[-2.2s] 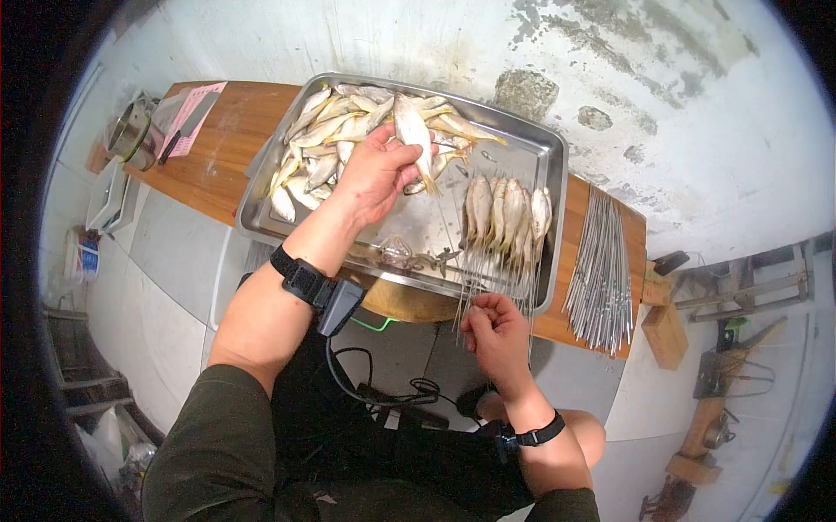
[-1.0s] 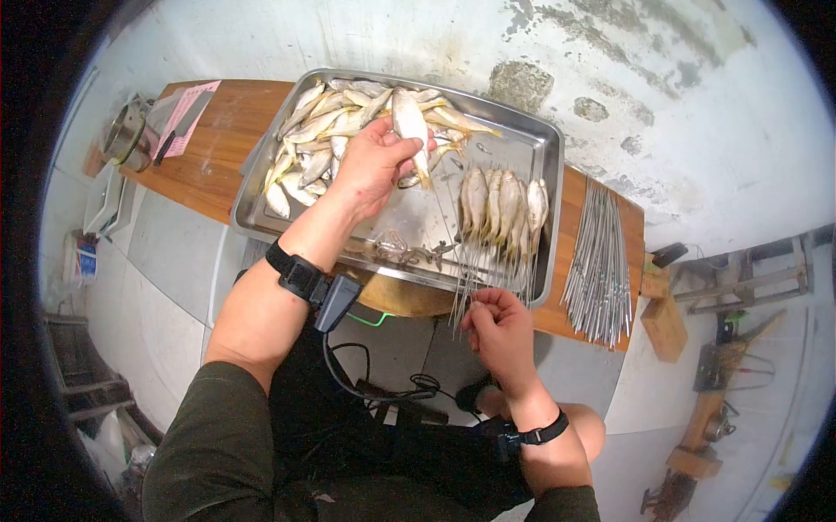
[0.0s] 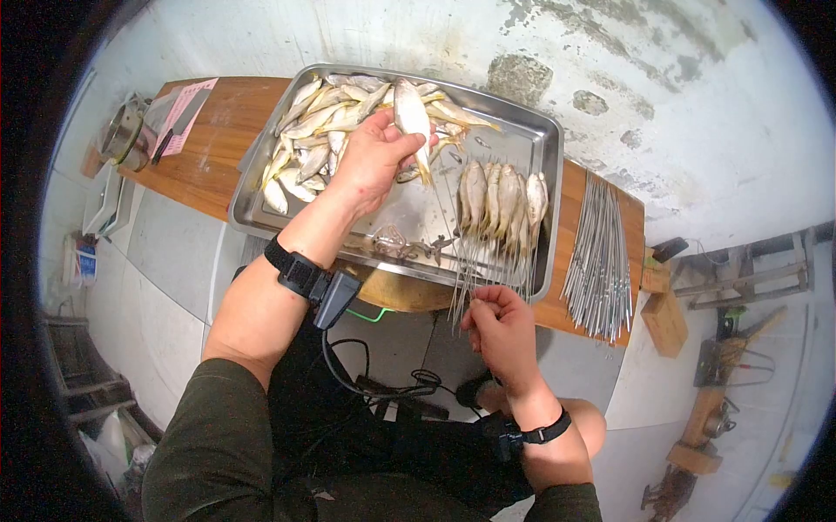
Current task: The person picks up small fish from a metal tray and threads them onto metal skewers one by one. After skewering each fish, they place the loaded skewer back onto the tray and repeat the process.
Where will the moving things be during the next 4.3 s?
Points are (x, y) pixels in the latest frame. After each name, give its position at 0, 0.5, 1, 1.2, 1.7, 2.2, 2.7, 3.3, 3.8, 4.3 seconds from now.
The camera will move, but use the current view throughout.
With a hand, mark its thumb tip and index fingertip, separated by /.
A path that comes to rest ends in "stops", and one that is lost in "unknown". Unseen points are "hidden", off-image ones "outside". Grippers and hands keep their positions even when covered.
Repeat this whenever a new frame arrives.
small silver-yellow fish: (413, 120) (413, 124) (417, 128) (413, 127) (419, 126) (417, 135) (412, 136) (421, 146) (419, 151) (413, 152)
pair of metal skewers: (449, 231) (447, 226) (446, 226) (444, 224) (447, 224) (445, 221) (442, 220) (444, 222) (443, 219) (440, 217)
left hand: (422, 136)/(421, 116) (425, 138)/(422, 121) (422, 137)/(428, 126) (415, 130)/(424, 123) (423, 140)/(431, 134) (417, 134)/(430, 129) (405, 125)/(422, 120) (415, 131)/(430, 128) (406, 123)/(424, 128) (399, 118)/(417, 120)
right hand: (473, 303)/(471, 297) (464, 299)/(464, 293) (459, 291)/(459, 285) (459, 292)/(459, 286) (461, 288)/(460, 283) (459, 282)/(459, 277) (458, 283)/(459, 277) (457, 281)/(456, 276) (457, 272)/(457, 267) (452, 272)/(453, 266)

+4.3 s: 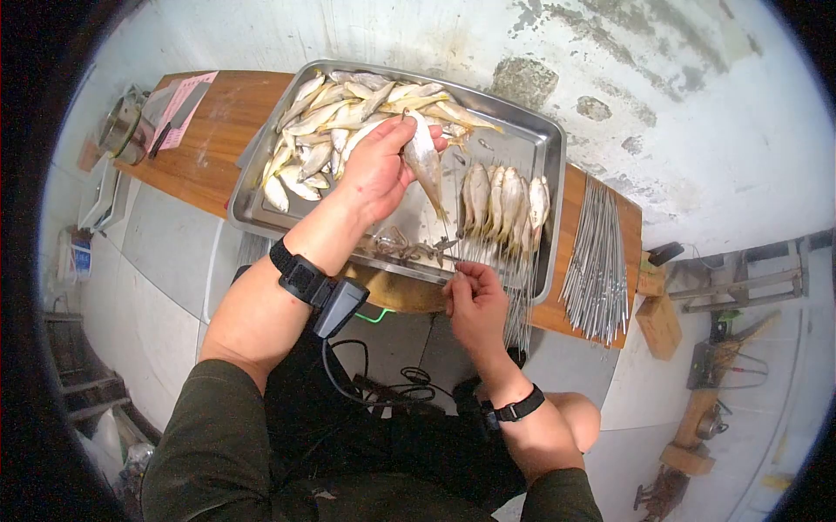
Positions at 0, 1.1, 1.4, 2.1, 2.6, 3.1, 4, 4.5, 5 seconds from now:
small silver-yellow fish: (422, 154) (444, 173) (442, 180) (421, 132) (416, 121) (413, 116) (421, 122) stops
pair of metal skewers: (445, 219) (457, 207) (458, 207) (445, 218) (442, 215) stops
left hand: (408, 119)/(427, 122) (430, 150)/(444, 157) (441, 168)/(454, 173) (424, 143)/(435, 138) (422, 140)/(431, 125) (419, 137)/(428, 123) (430, 138)/(438, 128) (429, 140)/(440, 136) (425, 136)/(435, 132)
right hand: (457, 274)/(457, 268) (466, 267)/(468, 260) (464, 267)/(467, 260) (474, 274)/(476, 270) (468, 292)/(469, 273) (472, 293)/(472, 279) (468, 294)/(469, 278) (457, 286)/(460, 275) (452, 282)/(454, 269)

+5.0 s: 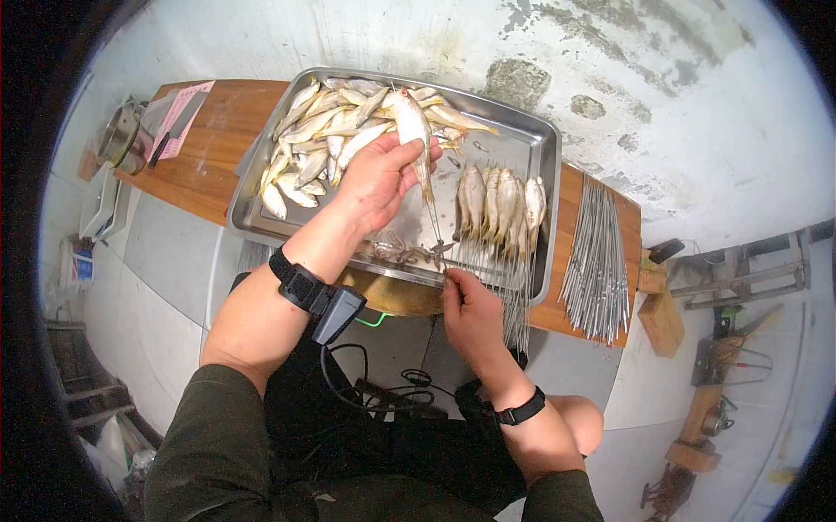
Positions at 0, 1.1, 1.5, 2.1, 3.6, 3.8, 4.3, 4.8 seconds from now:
small silver-yellow fish: (413, 130) (418, 139) (417, 144) (421, 154) (428, 168) (426, 167) (433, 171) (431, 177)
right hand: (447, 285)/(450, 272) (450, 279)/(449, 268) (450, 275)/(452, 265) (451, 275)/(452, 265) (457, 271)/(456, 263) (459, 277)/(458, 267) (454, 267)/(455, 260) (452, 265)/(454, 258)

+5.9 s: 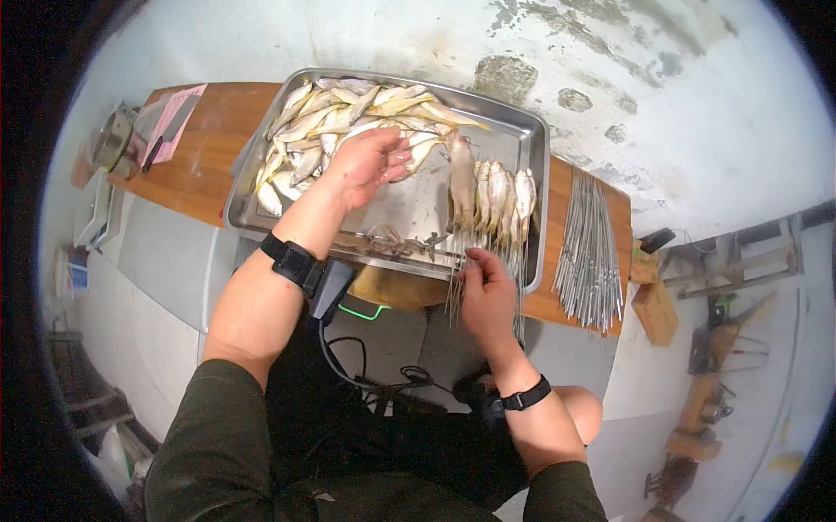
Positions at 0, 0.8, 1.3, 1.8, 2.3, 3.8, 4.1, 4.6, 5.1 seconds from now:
plump yellowish fish: hidden hidden hidden (401, 102) (397, 92) (396, 150) (395, 128) stops
pair of metal skewers: hidden hidden hidden hidden (545, 232) (441, 253) (435, 228) stops
left hand: (395, 131)/(403, 135) (383, 116)/(374, 110) (389, 116)/(391, 103) (389, 114)/(389, 104) (390, 91)/(388, 90) (397, 155)/(405, 149) (395, 134)/(403, 126) (401, 135)/(405, 123) (403, 136)/(404, 122)
right hand: (469, 264)/(470, 251) (538, 270)/(545, 272) (531, 269)/(535, 269) (531, 267)/(538, 270) (541, 263)/(544, 266) (457, 315)/(463, 312) (455, 296)/(457, 289) stops

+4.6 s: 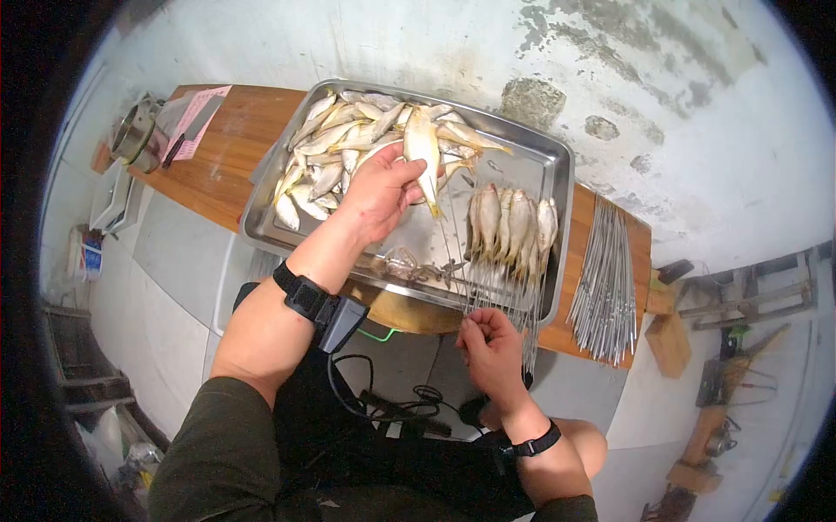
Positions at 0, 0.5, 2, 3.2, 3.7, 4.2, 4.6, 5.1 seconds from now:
plump yellowish fish: (422, 150) (419, 148) (429, 160) (424, 158) (421, 163) (422, 171) (428, 179) (431, 188)
pair of metal skewers: (453, 254) (453, 255) (459, 251) (453, 244) (453, 243) (453, 241) (458, 238) (461, 238)
right hand: (466, 322)/(466, 321) (468, 323)/(469, 323) (463, 310)/(464, 309) (459, 299)/(459, 298) (460, 297)/(460, 296) (461, 297)/(460, 296) (465, 292)/(464, 292) (466, 291)/(465, 292)

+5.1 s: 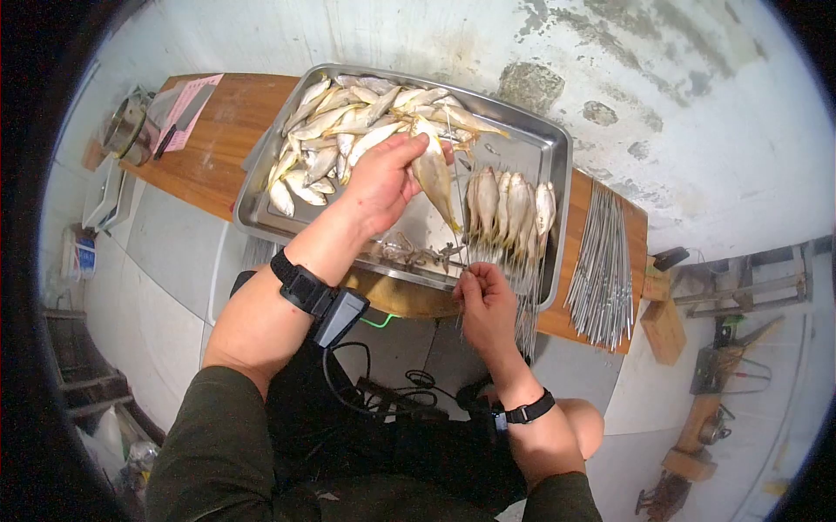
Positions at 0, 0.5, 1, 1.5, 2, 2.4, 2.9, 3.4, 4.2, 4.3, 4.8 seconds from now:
plump yellowish fish: (431, 170) (432, 180) (429, 180) (427, 180) (428, 178) (427, 180) (429, 182) (435, 189) (457, 180) (452, 176) (425, 130)
left hand: (421, 134)/(438, 139) (422, 137)/(437, 145) (419, 136)/(430, 144) (416, 128)/(427, 128) (415, 130)/(424, 129) (412, 130)/(424, 131) (415, 132)/(427, 133) (425, 137)/(435, 142) (451, 183)/(458, 188) (454, 188)/(464, 192) (426, 145)/(439, 140)

